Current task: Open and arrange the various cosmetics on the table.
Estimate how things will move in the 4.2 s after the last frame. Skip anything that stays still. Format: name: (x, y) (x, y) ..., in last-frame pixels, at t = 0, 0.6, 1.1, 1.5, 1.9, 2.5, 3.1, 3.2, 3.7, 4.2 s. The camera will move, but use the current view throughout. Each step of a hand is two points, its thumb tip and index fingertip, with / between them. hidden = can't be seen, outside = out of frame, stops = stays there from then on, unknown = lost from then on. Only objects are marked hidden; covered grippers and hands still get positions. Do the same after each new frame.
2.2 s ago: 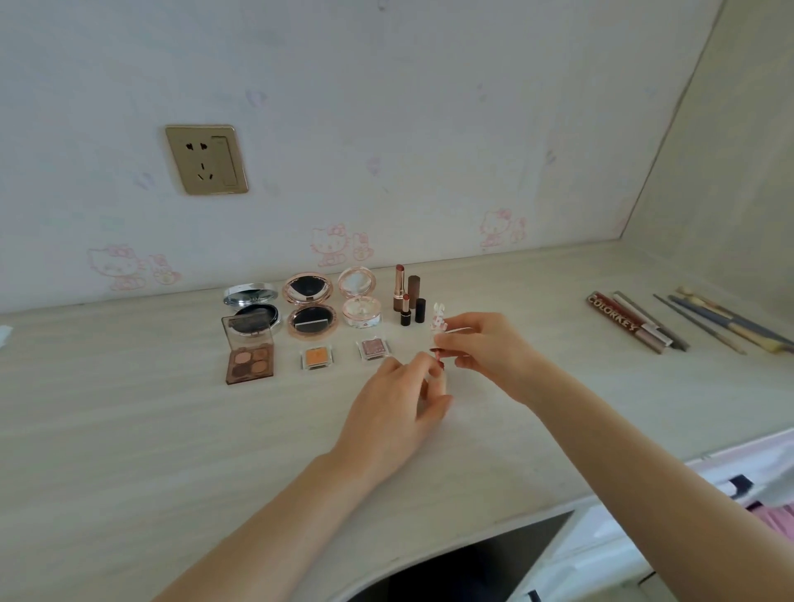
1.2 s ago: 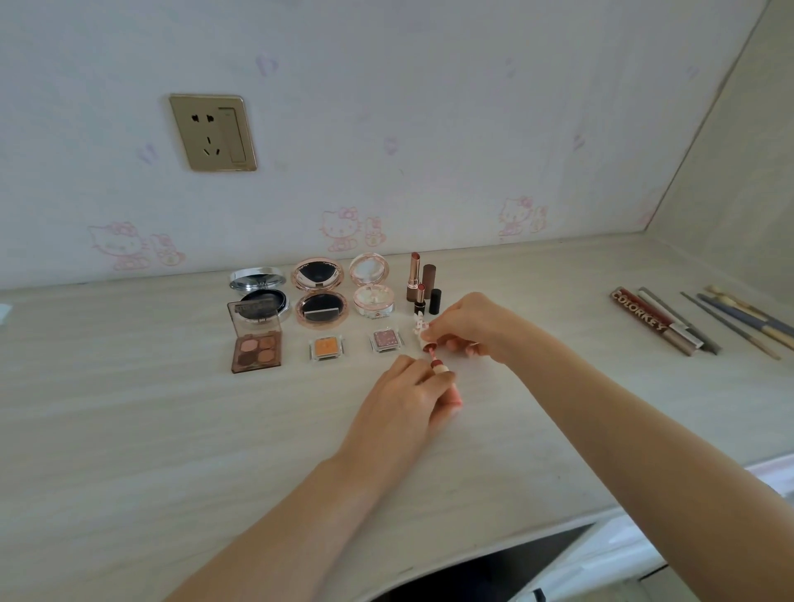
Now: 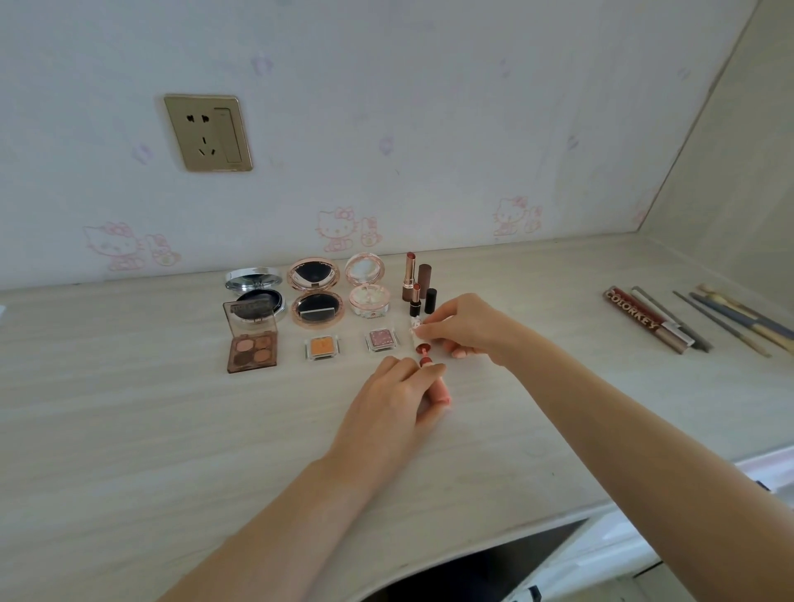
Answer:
pink lip gloss with white bunny cap: (426, 360) (423, 343) stops
brown Colorkey lip gloss: (645, 319) (645, 319) (645, 319) (657, 323) (648, 325) (607, 314) (446, 323) (408, 334) (303, 366) (315, 386)
left hand: (447, 395)/(447, 361) (492, 399)/(474, 374) (601, 347)/(598, 346) (621, 316)/(637, 295) (618, 315)/(638, 304) (587, 308)/(589, 303) (434, 336)/(433, 323) (399, 348)/(397, 334) (292, 383)/(282, 365) (312, 398)/(306, 384)
right hand: (415, 333)/(421, 333) (522, 342)/(514, 336) (660, 356)/(648, 342) (687, 340)/(684, 330) (668, 337)/(676, 330) (648, 313)/(644, 314) (494, 297)/(492, 332) (461, 303)/(454, 341) (359, 339)/(348, 358) (341, 365)/(336, 368)

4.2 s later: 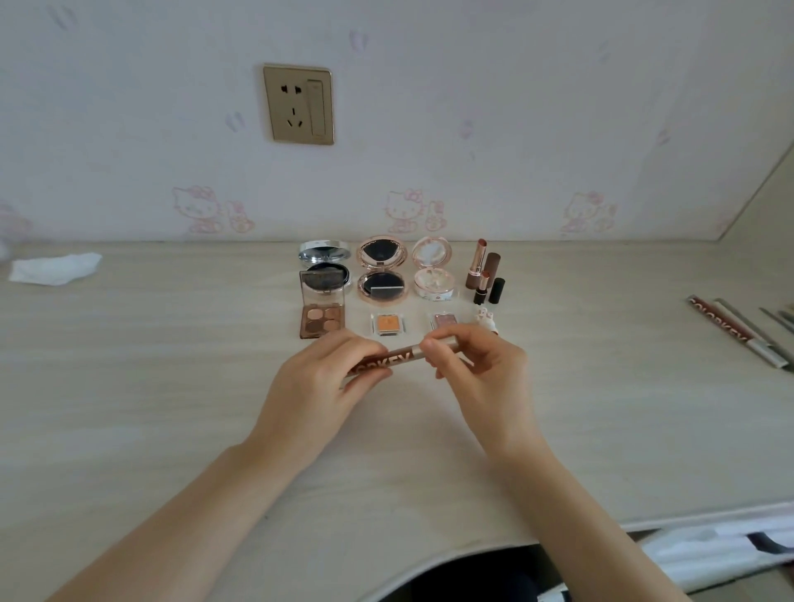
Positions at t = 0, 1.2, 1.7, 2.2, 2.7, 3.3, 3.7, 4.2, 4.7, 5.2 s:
brown Colorkey lip gloss: (396, 357) (406, 357) (408, 360) (406, 358) (408, 357) (402, 356) (404, 356) (409, 353) (426, 344) (539, 339)
left hand: (391, 370)/(383, 356) (400, 369)/(401, 355) (399, 375)/(404, 363) (398, 372)/(402, 361) (396, 365)/(408, 360) (396, 371)/(400, 358) (400, 369)/(404, 362) (399, 371)/(403, 361) (408, 374)/(421, 356) (558, 393)/(561, 364)
right hand: (422, 341)/(423, 343) (428, 342)/(434, 324) (431, 346)/(444, 325) (435, 346)/(439, 320) (436, 341)/(440, 323) (430, 347)/(434, 328) (429, 347)/(431, 336) (440, 341)/(441, 320) (479, 303)/(472, 297) (561, 283)/(557, 279)

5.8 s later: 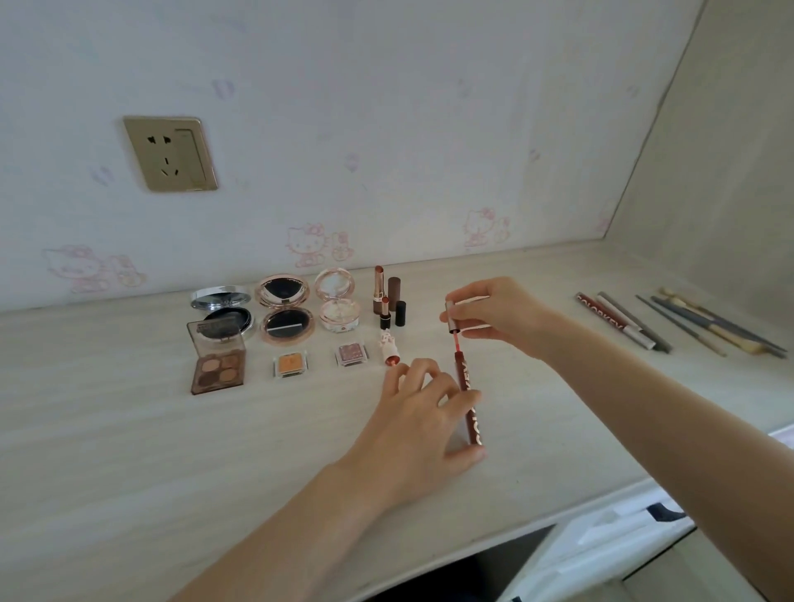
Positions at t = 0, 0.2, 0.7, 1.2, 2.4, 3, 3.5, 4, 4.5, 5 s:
brown Colorkey lip gloss: (463, 371) (450, 375) (432, 392) (425, 391) (426, 381) stops
red Colorkey lip gloss with silver cap: (614, 320) (614, 320) (614, 320) (614, 320) (620, 324) (609, 323) (588, 291) (445, 321) (300, 376) (300, 397)
left hand: (488, 445)/(477, 395) (481, 441)/(468, 407) (461, 437)/(446, 415) (466, 437)/(457, 403) (589, 317)/(610, 303) (583, 314)/(597, 310) (562, 295)/(574, 278) (421, 345)/(429, 317) (276, 400)/(279, 374) (265, 418)/(277, 411)
right hand: (448, 312)/(445, 306) (429, 318)/(431, 315) (399, 334)/(403, 329) (443, 330)/(437, 320) (654, 323)/(644, 328) (627, 334)/(631, 323) (635, 286)/(628, 294) (504, 300)/(498, 322) (348, 347)/(347, 373) (342, 379)/(330, 373)

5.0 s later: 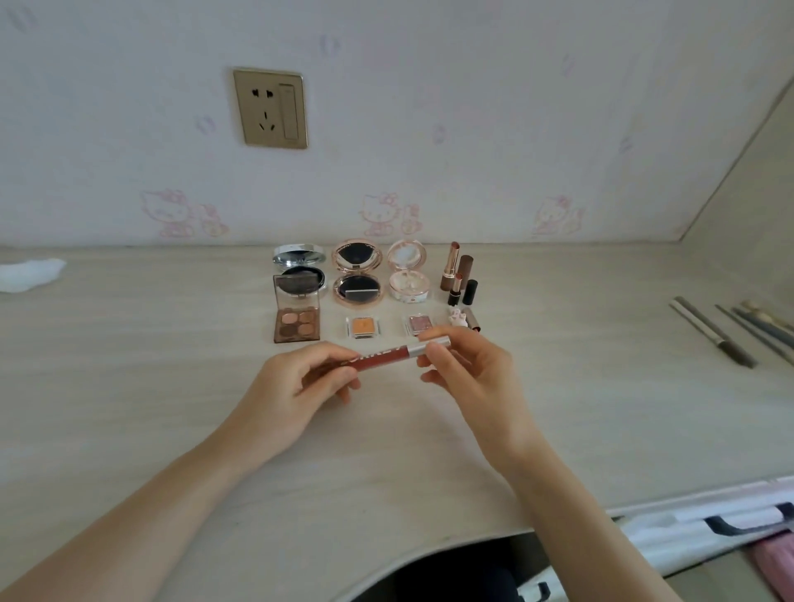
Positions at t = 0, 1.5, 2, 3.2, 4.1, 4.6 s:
red Colorkey lip gloss with silver cap: (386, 357) (378, 380) (381, 380) (381, 376) (446, 352) (531, 352)
left hand: (352, 373)/(364, 368) (378, 392)/(378, 375) (376, 393)/(377, 375) (375, 388)/(376, 369) (421, 386)/(440, 344) (533, 401)/(537, 374)
right hand: (429, 345)/(418, 338) (395, 386)/(405, 363) (405, 368)/(411, 363) (409, 367)/(411, 361) (494, 312)/(495, 292) (546, 303)/(542, 276)

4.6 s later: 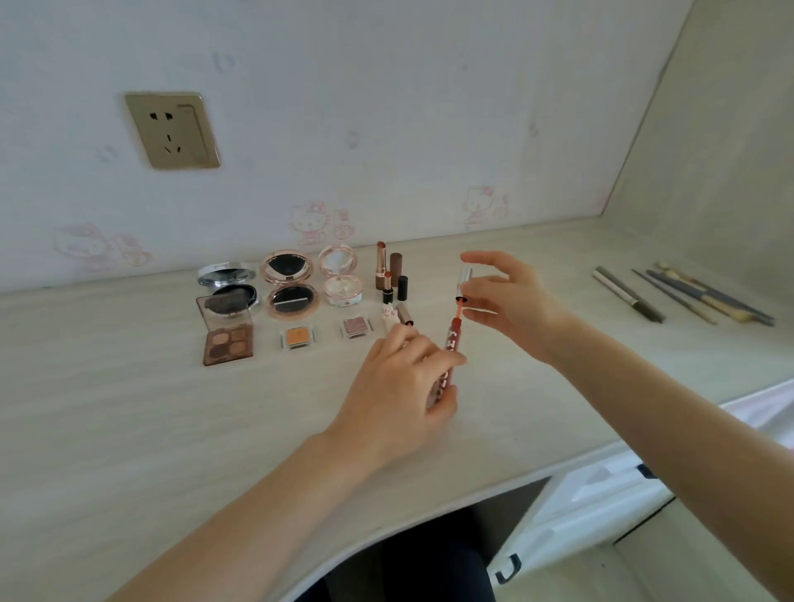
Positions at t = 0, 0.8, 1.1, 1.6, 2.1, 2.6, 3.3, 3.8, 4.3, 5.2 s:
red Colorkey lip gloss with silver cap: (453, 338) (456, 347) (440, 344) (434, 341) (434, 332) (443, 335) stops
white eyeliner pen: (617, 290) (617, 290) (617, 290) (617, 290) (617, 290) (617, 290) (617, 290) (617, 300) (596, 285) (430, 332)
dark gray eyeliner cap: (649, 313) (649, 313) (649, 313) (649, 313) (649, 313) (649, 313) (649, 313) (637, 309) (622, 287) (454, 332)
left hand: (453, 383)/(459, 357) (479, 407)/(470, 376) (469, 398)/(460, 376) (466, 395)/(460, 374) (477, 391)/(466, 371) (541, 331)/(543, 316) (619, 290)/(626, 281) (615, 289)/(615, 288) (589, 276)/(586, 279) (435, 336)/(436, 330)
right hand: (461, 289)/(456, 264) (436, 309)/(430, 295) (419, 314)/(413, 300) (411, 310)/(408, 301) (464, 299)/(457, 294) (596, 334)/(582, 320) (661, 302)/(656, 296) (643, 304)/(645, 305) (630, 287)/(627, 286) (464, 307)/(456, 351)

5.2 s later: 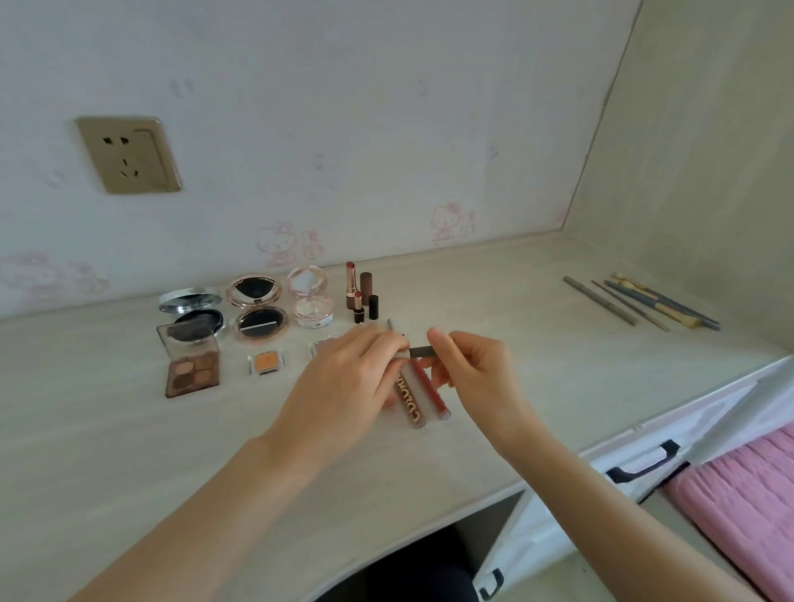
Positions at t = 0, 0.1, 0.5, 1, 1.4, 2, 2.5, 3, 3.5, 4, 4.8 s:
white eyeliner pen: (399, 353) (392, 364) (373, 389) (365, 391) (358, 392) (347, 394) (367, 353) (455, 377) (458, 384) (452, 385) (416, 334)
dark gray eyeliner cap: (422, 353) (409, 362) (390, 386) (383, 394) (378, 396) (391, 385) (439, 356) (482, 357) (479, 372) (474, 370) (430, 342)
left hand: (403, 358)/(404, 351) (391, 370)/(392, 357) (385, 389)/(373, 385) (387, 401)/(383, 377) (387, 402)/(382, 393) (383, 406)/(354, 382) (369, 366)/(376, 349) (487, 417)/(468, 361) (494, 413)/(467, 399) (475, 414)/(453, 405) (447, 369)/(432, 356)
right hand: (431, 327)/(425, 370) (418, 339)/(420, 386) (398, 376)/(394, 396) (388, 386)/(383, 401) (388, 388)/(381, 400) (388, 389)/(380, 371) (448, 363)/(439, 352) (491, 366)/(476, 353) (491, 390)/(483, 382) (488, 382)/(471, 372) (447, 348)/(434, 345)

